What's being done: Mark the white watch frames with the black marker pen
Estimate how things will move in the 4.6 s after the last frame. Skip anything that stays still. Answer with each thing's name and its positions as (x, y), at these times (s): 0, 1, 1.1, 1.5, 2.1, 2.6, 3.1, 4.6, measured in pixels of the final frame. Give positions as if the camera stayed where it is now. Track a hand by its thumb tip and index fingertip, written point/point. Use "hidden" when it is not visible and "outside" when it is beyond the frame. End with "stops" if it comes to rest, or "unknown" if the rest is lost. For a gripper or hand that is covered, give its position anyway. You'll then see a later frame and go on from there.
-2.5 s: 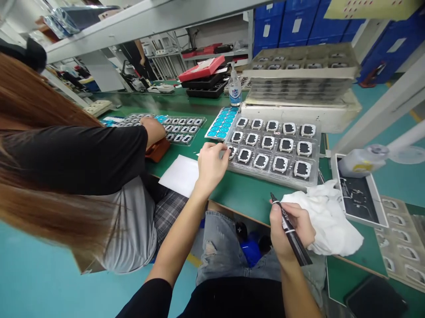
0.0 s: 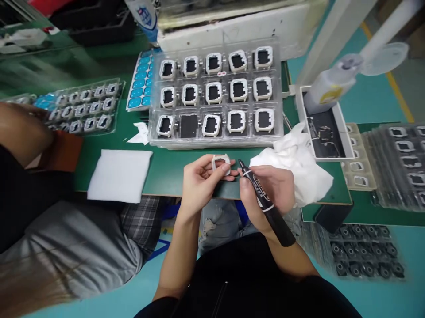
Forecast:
black marker pen: (267, 205) (259, 201) stops
white watch frame: (221, 164) (227, 168) stops
left hand: (232, 164)/(229, 161) (230, 168)/(231, 172) (230, 168)/(231, 172) (231, 168)/(232, 170) (231, 170)/(232, 172) stops
right hand: (241, 181)/(254, 172) (233, 180)/(234, 177) stops

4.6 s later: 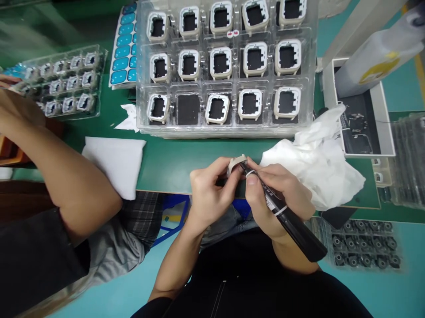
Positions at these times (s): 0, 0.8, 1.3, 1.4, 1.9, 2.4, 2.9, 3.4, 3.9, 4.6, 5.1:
black marker pen: (283, 212) (283, 213) (282, 212) (283, 213) (288, 216) (285, 214) (288, 216) (288, 215) (286, 216) (288, 215) (294, 216)
left hand: (242, 169)/(242, 171) (250, 168)/(242, 171) (246, 169)/(240, 175) (244, 169)/(240, 174) (245, 169)/(242, 174) (248, 172)/(243, 175) (244, 173)/(243, 178) (249, 174)/(242, 176) (246, 173)/(242, 177) (252, 176)/(242, 178) (245, 175)/(242, 181)

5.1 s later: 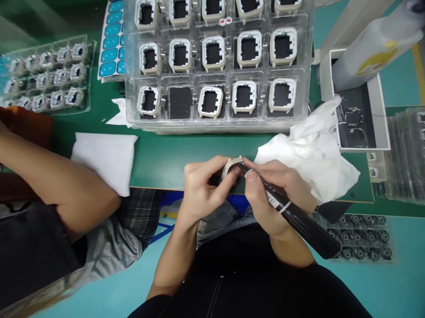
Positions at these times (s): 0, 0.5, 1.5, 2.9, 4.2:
black marker pen: (288, 209) (282, 210) (284, 211) (279, 212) (278, 215)
right hand: (245, 175)/(251, 179) (245, 178)/(249, 179) (244, 178)/(250, 182) (243, 178)/(245, 184) (240, 179)/(244, 185)

